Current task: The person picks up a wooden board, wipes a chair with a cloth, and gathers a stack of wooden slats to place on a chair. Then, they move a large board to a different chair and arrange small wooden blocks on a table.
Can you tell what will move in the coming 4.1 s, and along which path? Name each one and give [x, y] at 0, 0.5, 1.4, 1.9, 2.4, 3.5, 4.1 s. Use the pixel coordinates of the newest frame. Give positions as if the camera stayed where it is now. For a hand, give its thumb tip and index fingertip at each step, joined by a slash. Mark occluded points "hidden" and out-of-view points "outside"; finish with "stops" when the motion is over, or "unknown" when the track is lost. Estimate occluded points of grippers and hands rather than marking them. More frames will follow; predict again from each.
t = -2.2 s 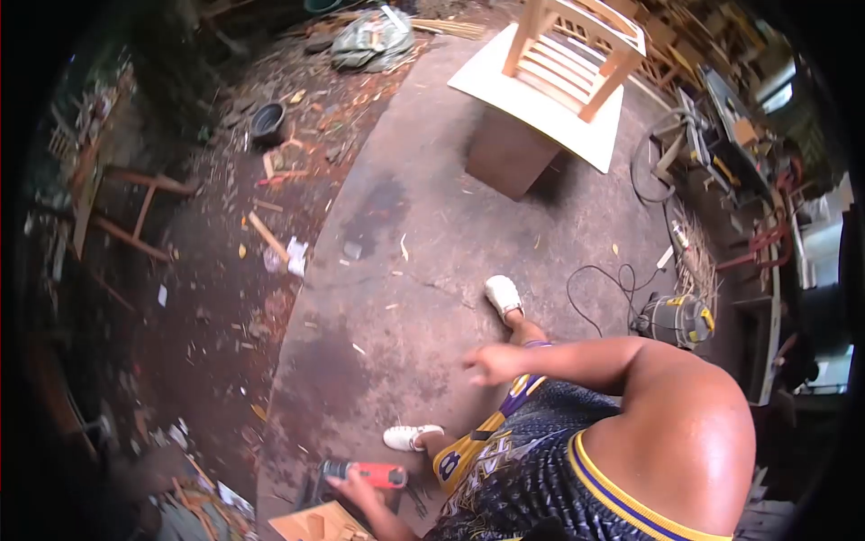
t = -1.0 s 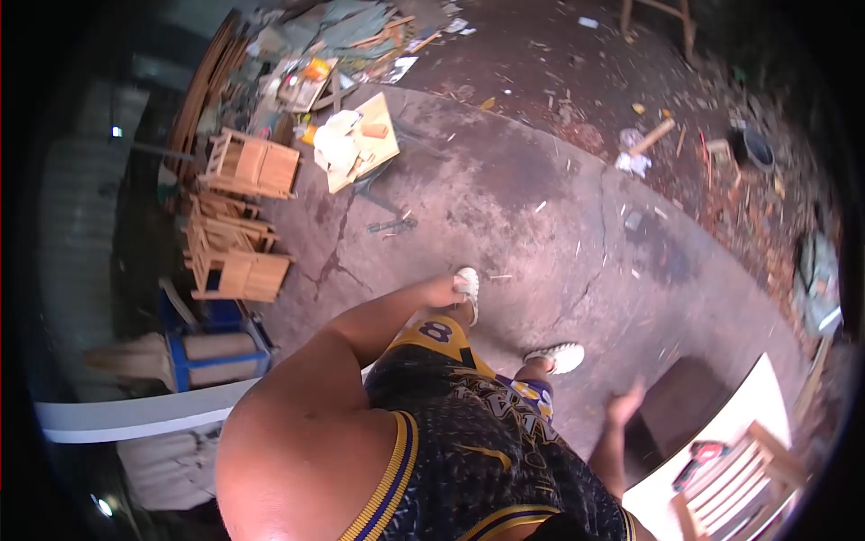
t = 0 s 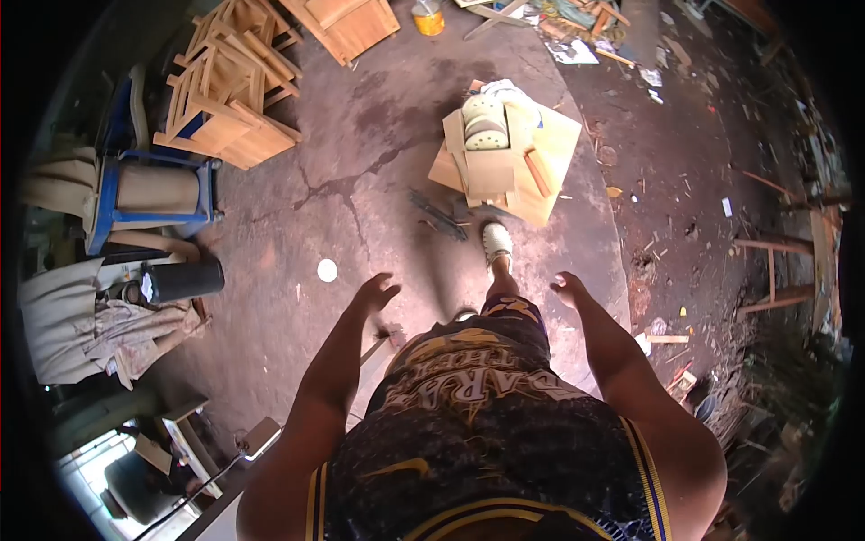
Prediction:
cardboard box of sanding discs: [485, 143] [484, 142] [535, 123] [510, 116] stops
whitish wooden block: hidden hidden [510, 184] [510, 184] [510, 184] [493, 182] [476, 175]
left hand: [400, 289]/[391, 275] [407, 252]/[396, 247] [427, 232]/[416, 227] [466, 176]/[452, 180] [472, 181]/[469, 184] [470, 168]/[459, 168] [461, 176]/[451, 169]
right hand: [550, 285]/[556, 275] [503, 142]/[512, 137] [560, 123]/[561, 121] [532, 101]/[531, 98] [537, 118]/[546, 108] [492, 186]/[495, 188] [481, 181]/[484, 182]

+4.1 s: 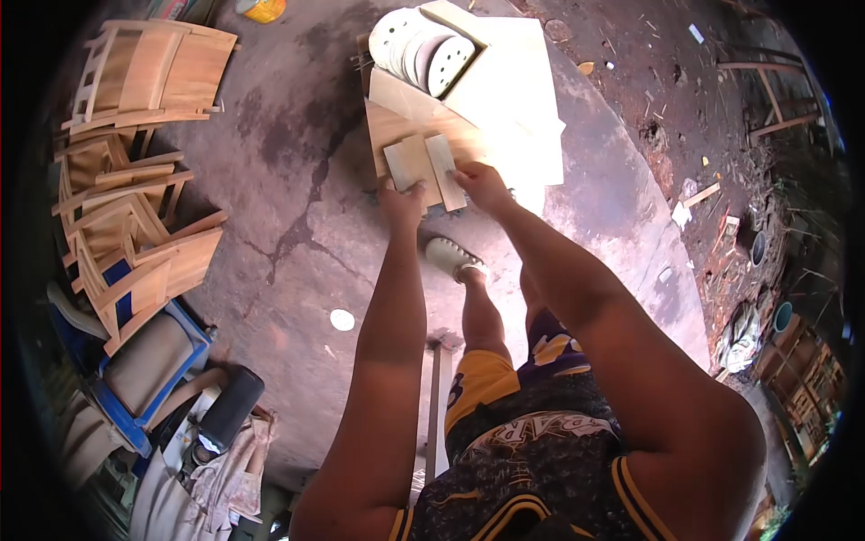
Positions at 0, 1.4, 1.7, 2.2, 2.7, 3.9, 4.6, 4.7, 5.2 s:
whitish wooden block: [445, 172] [466, 156] [477, 156] [491, 159] stops
light brown wooden block: hidden hidden hidden hidden [548, 133] [440, 168] [479, 187] [478, 185] [466, 194]
light brown wooden block: hidden hidden hidden [537, 117] [553, 131] [471, 169] [499, 176] [516, 156] [525, 143]
left hand: [425, 185]/[405, 181] [439, 185]/[393, 178] [442, 183]/[389, 172] [434, 182]/[390, 166] [448, 179]/[396, 170] [440, 182]/[436, 184] [484, 189]/[478, 188] [484, 185]/[478, 185] [474, 194]/[467, 194]
right hand: [456, 177]/[460, 172] [464, 182]/[482, 160] [475, 182]/[494, 160] [532, 136]/[547, 113] [562, 151]/[558, 146] [463, 196]/[481, 168] [498, 200]/[509, 175] [520, 185]/[536, 162] [493, 180]/[506, 158]

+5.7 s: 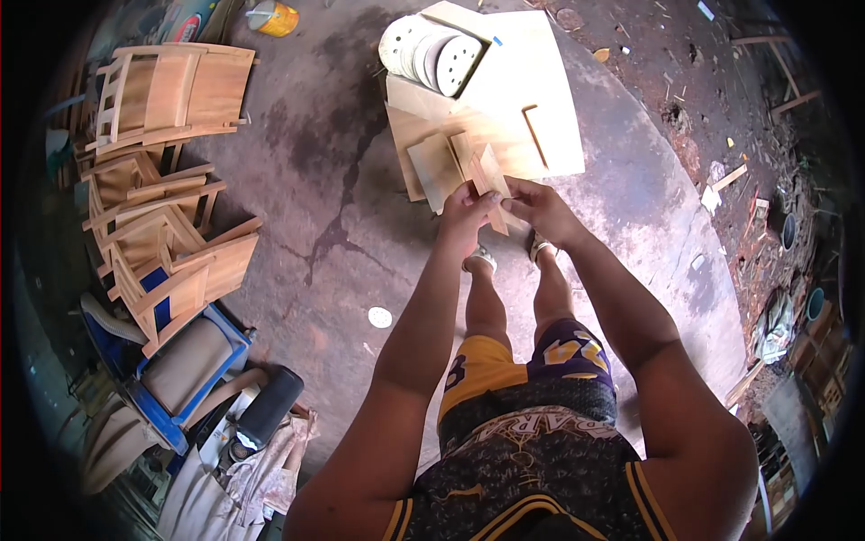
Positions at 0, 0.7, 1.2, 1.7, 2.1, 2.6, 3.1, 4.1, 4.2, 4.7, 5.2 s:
cardboard box of sanding discs: [438, 64] [438, 64] [438, 64] [438, 64] [438, 64] [438, 64] [438, 64] [438, 64] [438, 64] [438, 60] [557, 36]
whitish wooden block: [493, 173] [502, 148] stops
light brown wooden block: [487, 193] [474, 210] [480, 176] [495, 188] [494, 191] [487, 189] [471, 205] [406, 184] [402, 191] [408, 182] [412, 183]
light brown wooden block: [541, 135] [538, 130] [498, 178] [509, 183] [521, 189] [516, 187] [500, 202] [422, 178] [423, 219] hidden hidden
left hand: [493, 194]/[491, 183] [480, 210]/[480, 200] [497, 195]/[487, 178] [514, 196]/[504, 183] [517, 197]/[500, 183] [509, 196]/[500, 180] [489, 211]/[485, 197] [429, 192]/[428, 188] [404, 196]/[402, 191] [407, 182]/[402, 172] [411, 180]/[410, 177]
right hand: [508, 206]/[499, 186] [517, 159]/[535, 140] [511, 203]/[507, 184] [519, 216]/[512, 195] [525, 219]/[521, 203] [521, 208]/[521, 206] [497, 223]/[499, 221] [434, 215]/[435, 184] [429, 209]/[427, 182] [464, 73]/[471, 82] [587, 44]/[587, 53]

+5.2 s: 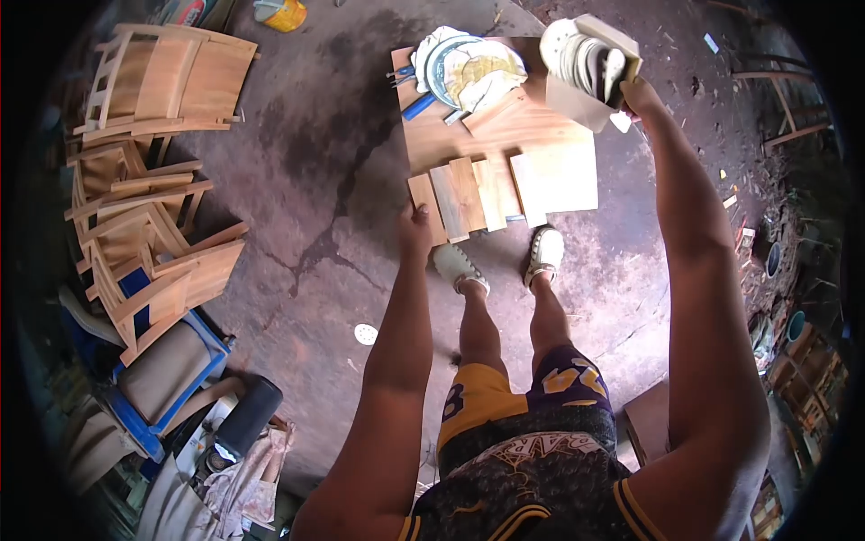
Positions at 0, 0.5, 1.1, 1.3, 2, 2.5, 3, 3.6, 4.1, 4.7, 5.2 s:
cardboard box of sanding discs: [591, 70] [567, 87] stops
grey-faced wooden block: [447, 202] [447, 202] [447, 202] [447, 202] [452, 197] [460, 196] [469, 191] [468, 195] [467, 200] [466, 193] [489, 189]
tan wooden block: [468, 193] [468, 193] [468, 193] [468, 193] [472, 183] [480, 187] [488, 187] [487, 185] [486, 188] [485, 183] [507, 175]
whitish wooden block: [527, 189] [527, 189] [522, 179] [521, 180] [502, 167] [502, 167] [523, 170] [519, 171] stops
light brown wooden block: [426, 208] [432, 202] [442, 191] [443, 194] [438, 191] [440, 189] [443, 186] [445, 192] [451, 197] [448, 198] [469, 199]
left hand: [426, 206]/[424, 202] [436, 202]/[431, 196] [452, 206]/[437, 196] [445, 208]/[430, 200] [442, 203]/[437, 198] [457, 202]/[438, 204] [475, 201]/[457, 200] [453, 206]/[449, 198] [456, 221]/[437, 206] [456, 217]/[437, 203] [478, 215]/[458, 203]
right hand: [620, 84]/[618, 92] [610, 95]/[615, 91] [519, 205]/[535, 181] [518, 204]/[536, 179] [480, 204]/[489, 181] [487, 199]/[493, 180] [517, 195]/[539, 166] [492, 204]/[498, 194] [493, 213]/[501, 203] [493, 205]/[500, 192] [521, 202]/[521, 190]

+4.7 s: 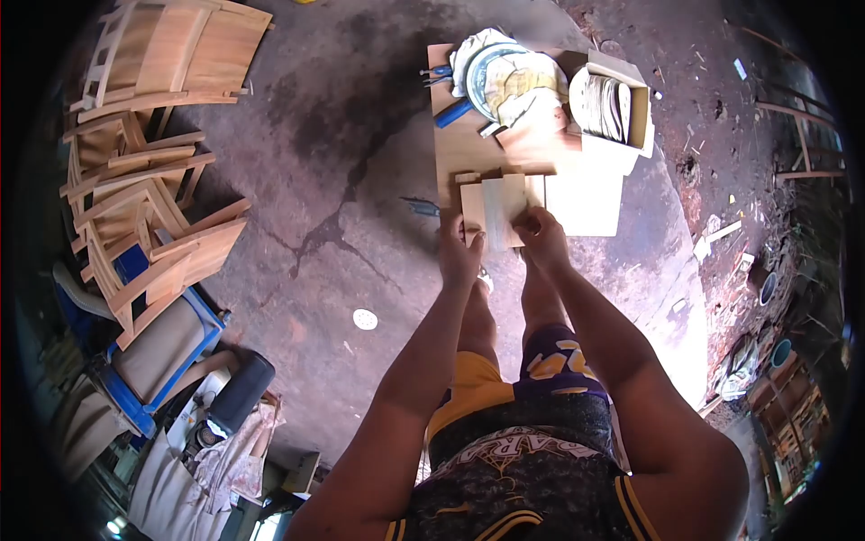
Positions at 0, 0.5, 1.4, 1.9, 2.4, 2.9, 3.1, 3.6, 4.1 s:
grey-faced wooden block: [495, 214] [517, 213] [518, 209] [517, 198] [517, 211] stops
tan wooden block: [515, 206] [537, 202] [539, 202] [538, 194] [538, 201] [537, 211] stops
whitish wooden block: [535, 192] [535, 192] [559, 197] [559, 201] [561, 203] [562, 204] [590, 202] [586, 201] [583, 205]
light brown wooden block: [473, 212] [494, 215] stops
light brown wooden block: [466, 180] [466, 180] [473, 194] [471, 199] [463, 219] [463, 210] [462, 209] [464, 204] [461, 199]
left hand: [480, 234]/[463, 218] [503, 236]/[483, 220] [474, 214]/[452, 205] [475, 215]/[456, 213] [462, 223]/[459, 221] [454, 215]/[450, 201] [457, 219]/[449, 203] [458, 216]/[440, 204] [454, 244]/[429, 225]
right hand: [519, 228]/[528, 214] [547, 229]/[548, 215] [556, 218]/[565, 214] [521, 224]/[526, 208] [527, 237]/[534, 228] [562, 236]/[578, 211] [573, 230]/[594, 208] [577, 229]/[596, 208] [570, 239]/[594, 218]

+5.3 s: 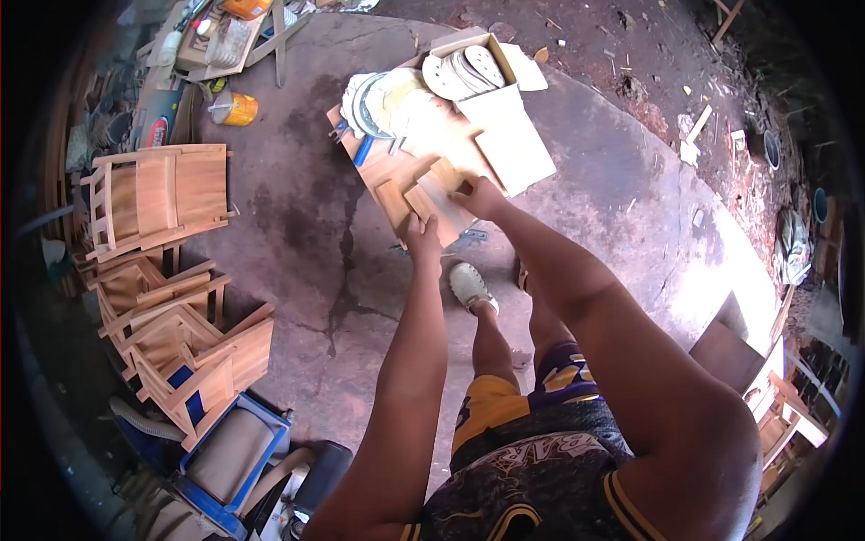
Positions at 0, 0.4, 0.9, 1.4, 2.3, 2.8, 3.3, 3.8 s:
left hand: [433, 217]/[432, 210] [441, 300]/[435, 283] [645, 216]/[637, 215] [775, 222]/[768, 210] [826, 287]/[824, 281] [817, 357]/[816, 354] [812, 365]/[812, 360] [802, 396]/[802, 394]
right hand: [457, 199]/[468, 183] [650, 356]/[658, 352] [684, 408]/[683, 405] [756, 393]/[751, 396] [811, 378]/[810, 377] [793, 391]/[793, 390] [771, 424]/[771, 423] [782, 429]/[782, 428]

